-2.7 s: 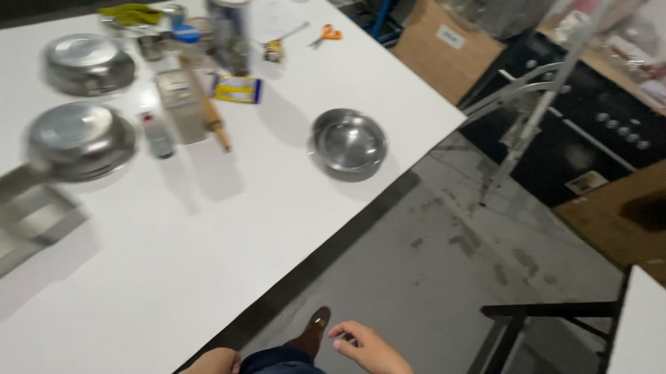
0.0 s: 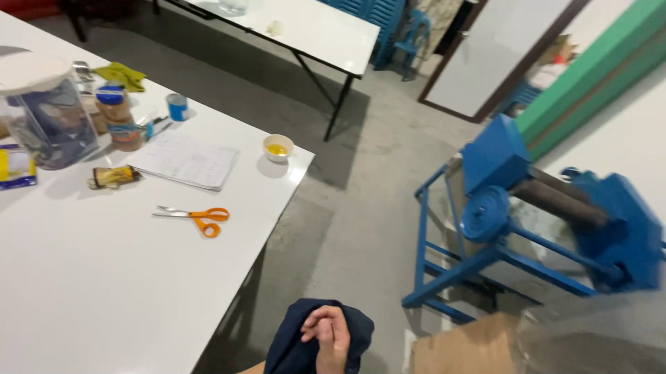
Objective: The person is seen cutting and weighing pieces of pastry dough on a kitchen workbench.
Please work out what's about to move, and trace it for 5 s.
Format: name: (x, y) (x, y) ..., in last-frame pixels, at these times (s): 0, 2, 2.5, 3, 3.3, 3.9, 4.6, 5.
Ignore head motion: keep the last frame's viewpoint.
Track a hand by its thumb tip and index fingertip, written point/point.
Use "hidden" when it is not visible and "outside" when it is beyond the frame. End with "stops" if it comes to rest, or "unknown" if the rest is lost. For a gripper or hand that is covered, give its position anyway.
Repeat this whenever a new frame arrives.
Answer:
large steel mixing bowl: (1, 63) (1, 63) (1, 63) (1, 63) (1, 63) (1, 63) (4, 62) outside
left hand: (313, 321)/(314, 327) (296, 105)/(293, 106) (248, 111)/(247, 116) (190, 43)/(184, 49) (159, 28)/(155, 32) (20, 32)/(13, 36) outside/(18, 82) outside
right hand: (325, 319)/(315, 314) (289, 88)/(285, 93) unknown

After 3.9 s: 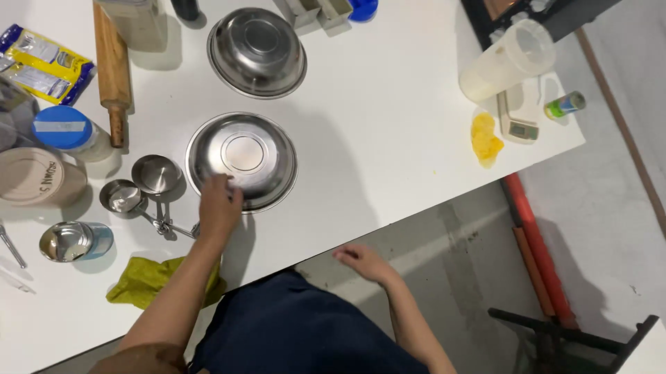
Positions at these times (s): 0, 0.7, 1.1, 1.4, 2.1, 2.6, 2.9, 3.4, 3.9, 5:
large steel mixing bowl: (241, 161) (249, 169) (248, 130) (259, 4) (266, 9) (213, 77) (198, 89) (186, 102) stops
pale yellow pastry dough: hidden hidden hidden (257, 151) (259, 167) (257, 169) (256, 166) (258, 169) (299, 175) (372, 160)
left hand: (238, 190)/(230, 179) (234, 157)/(194, 159) (198, 122)/(173, 132) (135, 101)/(134, 93) (233, 173)/(212, 175) (230, 175)/(208, 179) (220, 173)/(204, 178) (218, 167)/(208, 170) (260, 163)/(281, 169) (199, 146)/(208, 151)
right hand: (338, 256)/(334, 255) (305, 163)/(304, 168) (304, 115)/(299, 121) (332, 19)/(328, 19) (317, 29)/(315, 30) (255, 75)/(251, 75) (247, 94)/(245, 99) (283, 130)/(278, 135) (318, 140)/(304, 153) (376, 202)/(375, 190)

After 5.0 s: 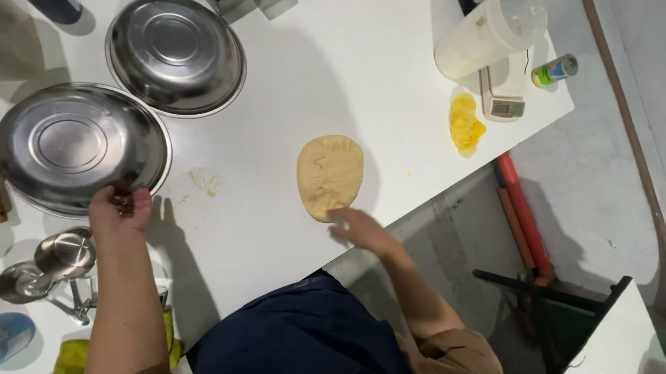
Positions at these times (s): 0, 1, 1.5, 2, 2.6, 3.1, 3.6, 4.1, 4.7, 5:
translucent white plastic dough scraper: hidden (320, 121) (188, 198) (165, 186) (205, 182) (315, 174) (338, 197) (394, 169) hidden hidden
left hand: (111, 186)/(125, 187) (171, 226)/(167, 220) (207, 277)/(199, 267) (210, 286)/(206, 278) (214, 288)/(213, 279) (228, 271)/(230, 263) (246, 262)/(247, 253) (306, 194)/(300, 175) (330, 165)/(321, 153) (328, 159)/(318, 137)
right hand: (331, 231)/(330, 213) (321, 118)/(330, 99) (196, 202)/(192, 174) (170, 184)/(172, 159) (216, 183)/(213, 157) (335, 187)/(325, 170) (354, 208)/(348, 195) (382, 155)/(390, 137) (357, 153)/(348, 150) (338, 162)/(328, 139)

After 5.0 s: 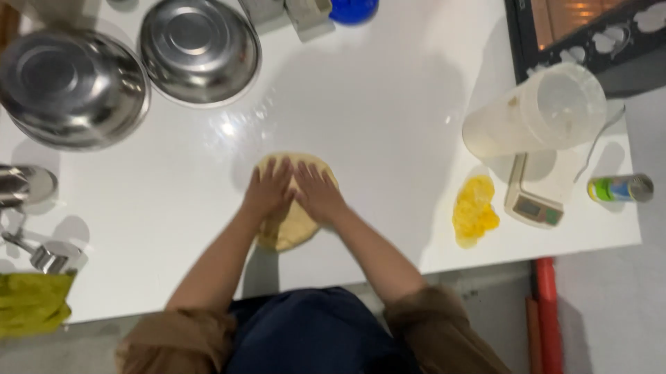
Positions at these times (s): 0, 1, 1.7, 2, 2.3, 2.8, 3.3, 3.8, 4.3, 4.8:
pale yellow pastry dough: (295, 202) (287, 225) (264, 173) (262, 171) (262, 174) (269, 169) (270, 165) (263, 167) (263, 171) (263, 173)
left hand: (293, 186)/(291, 162) (251, 219)/(255, 220) (259, 185)/(255, 162) (256, 187)/(245, 162) (259, 166)/(252, 144) (262, 151)/(252, 128) (262, 192)/(255, 166) (261, 221)/(252, 187) (270, 242)/(259, 207) (263, 226)/(257, 220)
right hand: (293, 193)/(295, 166) (311, 220)/(315, 209) (268, 182)/(270, 162) (269, 178)/(274, 155) (263, 166)/(265, 143) (261, 151)/(263, 126) (266, 188)/(267, 163) (261, 223)/(262, 188) (273, 240)/(270, 216) (294, 213)/(293, 204)

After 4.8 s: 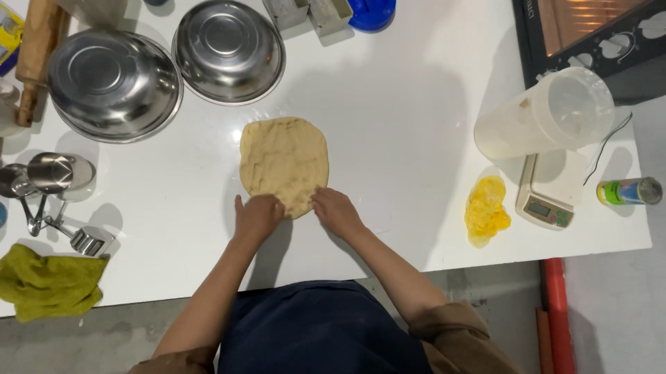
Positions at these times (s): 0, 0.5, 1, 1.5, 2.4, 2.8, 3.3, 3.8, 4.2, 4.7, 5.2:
translucent white plastic dough scraper: hidden hidden hidden hidden hidden hidden hidden hidden (369, 212) (349, 184) (296, 119)
left hand: (285, 217)/(278, 212) (269, 183)/(264, 195) (246, 176)/(255, 181) (259, 191)/(248, 167) (270, 130)/(270, 109) (275, 128)/(276, 108) (258, 133)/(250, 112) (266, 179)/(247, 151) (294, 234)/(293, 201) (289, 237)/(286, 205) (247, 220)/(232, 192)
right hand: (314, 205)/(313, 196) (300, 183)/(310, 189) (320, 183)/(324, 181) (288, 190)/(298, 166) (287, 125)/(292, 130) (279, 126)/(284, 109) (293, 129)/(301, 116) (303, 180)/(311, 158) (351, 223)/(386, 204) (348, 187)/(359, 183) (299, 118)/(306, 127)

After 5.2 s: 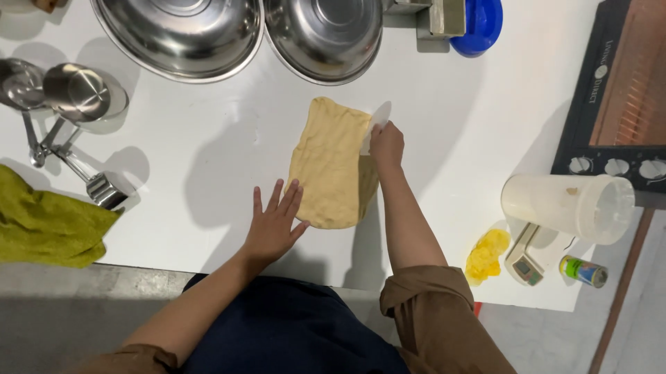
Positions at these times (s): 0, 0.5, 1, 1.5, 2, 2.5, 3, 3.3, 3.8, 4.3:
translucent white plastic dough scraper: (376, 127) (369, 156) (367, 150) (358, 186) (350, 212) (350, 125) (346, 109) (330, 156) (327, 181) (319, 203)
left hand: (307, 224)/(299, 189) (282, 210)/(270, 177) (295, 212)/(284, 177) (290, 212)/(278, 180) (282, 209)/(278, 178) (261, 214)/(266, 182) (254, 220)/(263, 184) (255, 216)/(262, 180) (267, 225)/(266, 182) (268, 227)/(266, 182)
right hand: (376, 124)/(377, 134) (372, 153)/(380, 161) (371, 145)/(374, 154) (359, 182)/(362, 193) (350, 211)/(352, 219) (350, 127)/(354, 128) (351, 103)/(356, 114) (332, 150)/(337, 160) (331, 179)/(334, 189) (322, 200)/(324, 212)

